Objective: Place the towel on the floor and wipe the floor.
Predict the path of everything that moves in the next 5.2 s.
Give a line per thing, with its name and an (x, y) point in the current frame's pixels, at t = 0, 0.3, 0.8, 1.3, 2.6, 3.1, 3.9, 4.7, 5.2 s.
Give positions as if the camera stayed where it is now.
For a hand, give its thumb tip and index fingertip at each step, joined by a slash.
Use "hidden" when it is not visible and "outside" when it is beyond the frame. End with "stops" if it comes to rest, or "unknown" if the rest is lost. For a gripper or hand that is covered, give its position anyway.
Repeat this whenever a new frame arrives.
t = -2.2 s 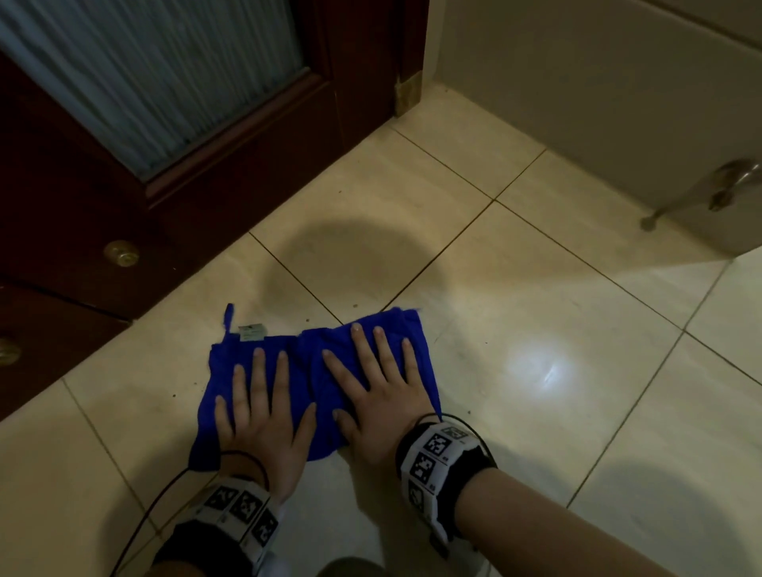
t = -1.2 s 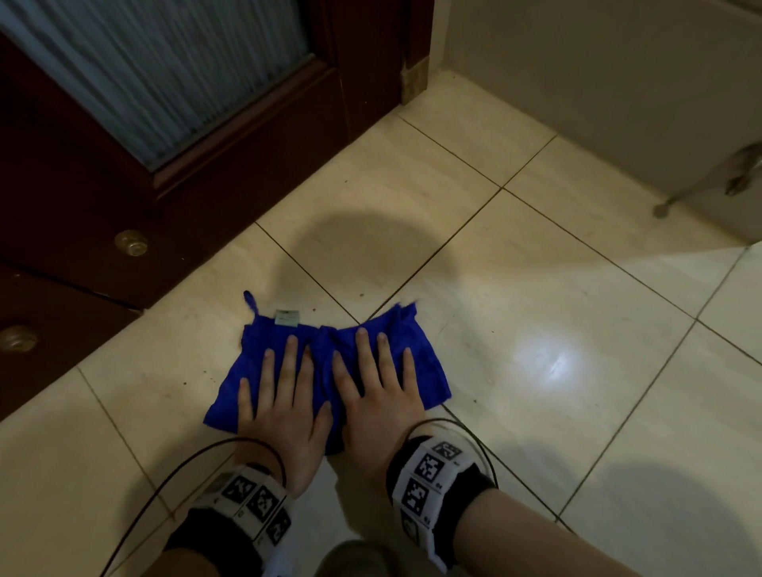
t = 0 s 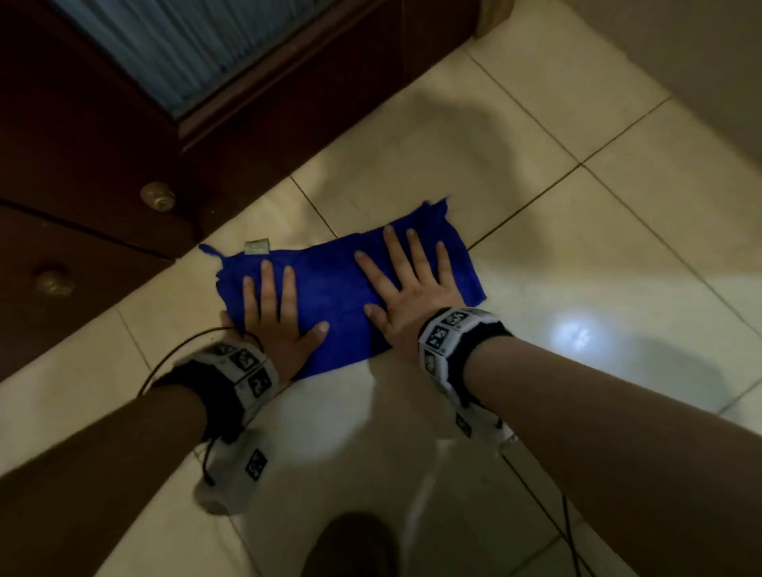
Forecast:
blue towel: (345, 300) (351, 296) (347, 295) (349, 296) (222, 280) (233, 296) (302, 395) (371, 508) (336, 444)
left hand: (337, 319)/(297, 276) (319, 322)/(299, 264) (325, 328)/(288, 286) (329, 330)/(289, 285) (207, 307)/(159, 288) (218, 325)/(168, 302) (278, 431)/(251, 410) (352, 537)/(311, 499) (329, 487)/(278, 447)
right hand: (364, 303)/(363, 249) (360, 300)/(361, 248) (361, 301)/(360, 247) (360, 303)/(360, 250) (238, 282)/(221, 239) (248, 295)/(230, 251) (314, 400)/(298, 345) (384, 510)/(385, 450) (350, 444)/(345, 388)

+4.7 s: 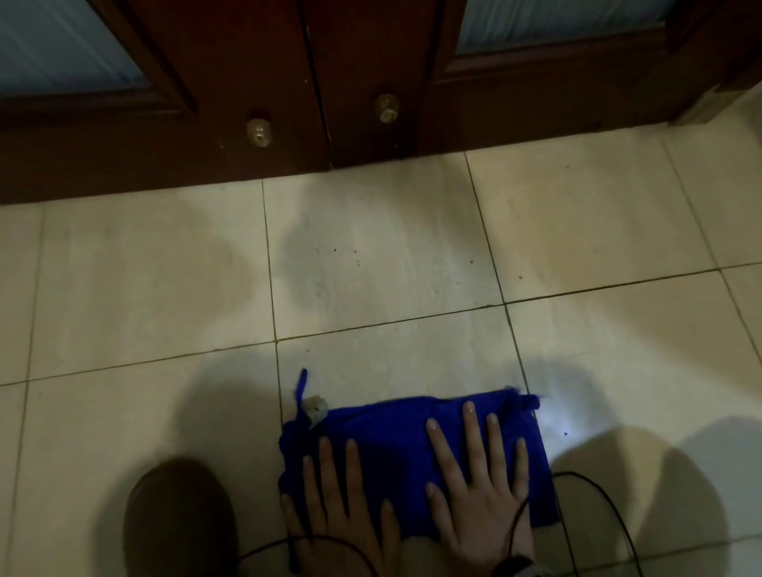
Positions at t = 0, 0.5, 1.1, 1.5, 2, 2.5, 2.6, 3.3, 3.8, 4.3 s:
blue towel: (411, 468) (402, 396) (386, 313) (381, 285) (378, 245) (374, 214) (374, 213) (375, 214) (388, 255) (400, 288)
left hand: (387, 484)/(352, 435) (379, 430)/(344, 374) (364, 335)/(326, 289) (360, 302)/(321, 258) (358, 264)/(319, 220) (356, 236)/(317, 192) (355, 233)/(317, 190) (351, 235)/(319, 193) (364, 285)/(329, 239) (393, 332)/(354, 285)
right hand: (429, 474)/(438, 425) (418, 402)/(429, 353) (405, 320)/(415, 272) (399, 292)/(409, 246) (395, 249)/(403, 205) (392, 216)/(395, 178) (392, 215)/(395, 177) (389, 217)/(393, 176) (399, 256)/(402, 211) (409, 284)/(410, 238)

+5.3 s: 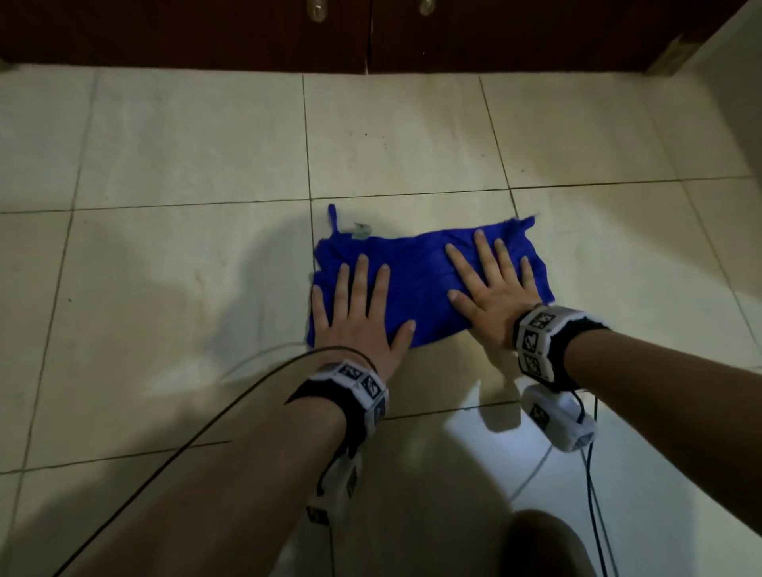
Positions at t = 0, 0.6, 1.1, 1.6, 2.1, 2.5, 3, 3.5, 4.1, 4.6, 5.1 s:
blue towel: (426, 287) (442, 393) (445, 346) (441, 265) (445, 177) (451, 162) (450, 202) (438, 296) (360, 346) (242, 352) (366, 304)
left hand: (410, 315)/(381, 262) (429, 452)/(402, 386) (443, 385)/(417, 336) (437, 292)/(421, 241) (433, 200)/(418, 155) (438, 181)/(423, 138) (433, 222)/(418, 177) (416, 330)/(403, 274) (334, 386)/(319, 327) (216, 386)/(178, 327) (344, 326)/(302, 273)
right hand: (447, 290)/(451, 243) (459, 390)/(472, 336) (446, 347)/(467, 296) (441, 268)/(456, 225) (452, 179)/(465, 146) (455, 168)/(467, 135) (457, 202)/(471, 168) (444, 296)/(463, 254) (364, 350)/(384, 304) (250, 373)/(265, 322) (378, 316)/(388, 270)

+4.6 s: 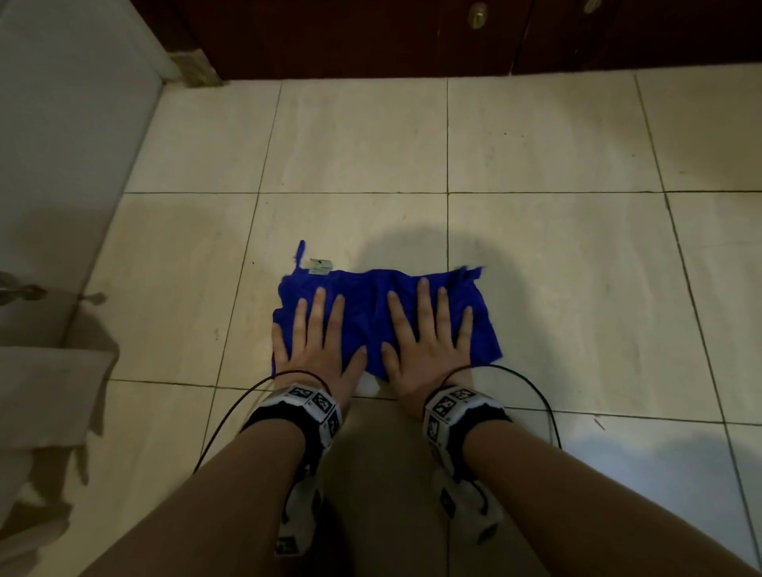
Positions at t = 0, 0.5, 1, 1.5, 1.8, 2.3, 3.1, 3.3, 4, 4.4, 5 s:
blue towel: (381, 324) (498, 296) (512, 294) (501, 225) (498, 165) (498, 140) (500, 135) (479, 169) (403, 247) (398, 224) (435, 235)
left hand: (361, 348)/(334, 294) (475, 313)/(439, 260) (491, 313)/(456, 259) (486, 240)/(457, 198) (484, 179)/(461, 139) (480, 154)/(467, 114) (481, 141)/(468, 104) (458, 180)/(447, 135) (381, 272)/(375, 229) (385, 259)/(372, 216) (422, 260)/(380, 215)
right hand: (385, 343)/(398, 301) (508, 309)/(523, 265) (525, 306)/(539, 263) (503, 231)/(521, 195) (501, 174)/(512, 140) (498, 151)/(511, 117) (495, 144)/(511, 109) (482, 187)/(501, 147) (403, 248)/(428, 231) (397, 219)/(412, 201) (454, 254)/(440, 227)

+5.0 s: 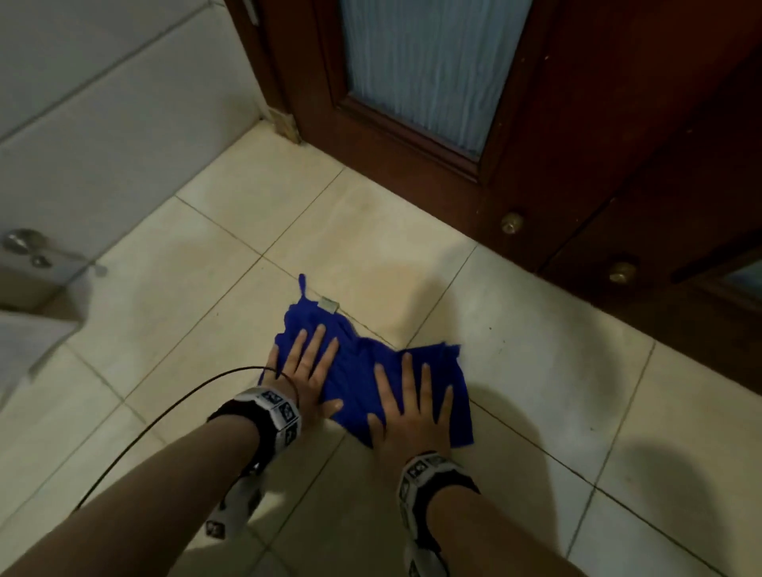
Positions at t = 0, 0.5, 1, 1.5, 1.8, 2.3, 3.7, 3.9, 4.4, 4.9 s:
blue towel: (368, 381) (372, 412) (391, 311) (392, 282) (373, 250) (359, 258) (258, 437) (239, 386) (221, 323) (261, 364)
left hand: (344, 395)/(334, 335) (368, 437)/(336, 377) (385, 326)/(349, 289) (391, 298)/(365, 261) (373, 275)/(358, 240) (358, 277)/(332, 246) (262, 458)/(190, 453) (240, 407)/(177, 397) (221, 343)/(167, 331) (261, 386)/(207, 368)
right hand: (367, 412)/(382, 374) (369, 430)/(388, 386) (397, 317)/(409, 276) (399, 291)/(398, 249) (378, 264)/(373, 223) (362, 265)/(360, 223) (265, 433)/(243, 392) (247, 388)/(231, 349) (227, 324)/(218, 287) (267, 361)/(257, 322)

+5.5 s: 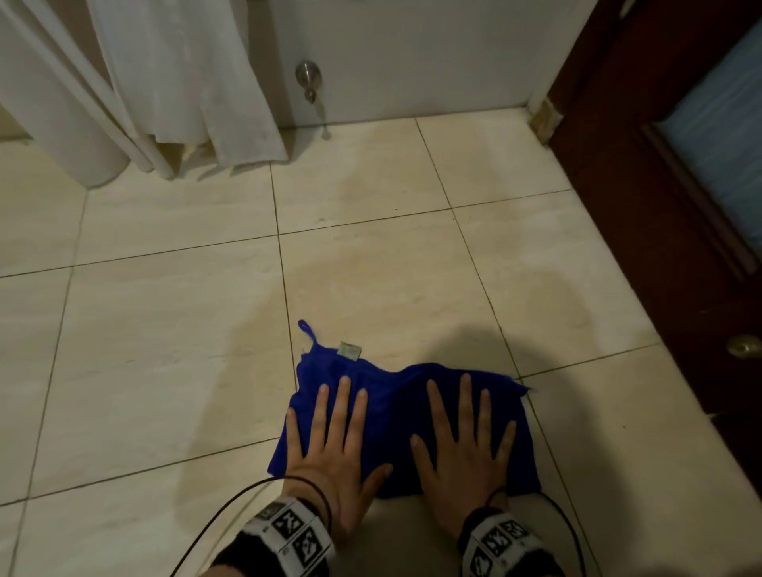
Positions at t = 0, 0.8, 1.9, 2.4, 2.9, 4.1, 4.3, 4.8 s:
blue towel: (404, 431) (424, 313) (428, 308) (392, 439) (272, 469) (264, 358) (257, 459) (226, 385)
left hand: (387, 471)/(355, 409) (413, 333)/(390, 280) (428, 333)/(410, 281) (375, 506)/(361, 431) (236, 510)/(224, 453) (232, 377)/(208, 332) (220, 496)/(194, 450) (190, 397)/(161, 353)
right hand: (417, 423)/(431, 398) (430, 304)/(442, 270) (430, 312)/(439, 268) (392, 464)/(404, 405) (273, 496)/(289, 429) (274, 369)/(280, 324) (266, 471)/(271, 410) (239, 410)/(246, 365)

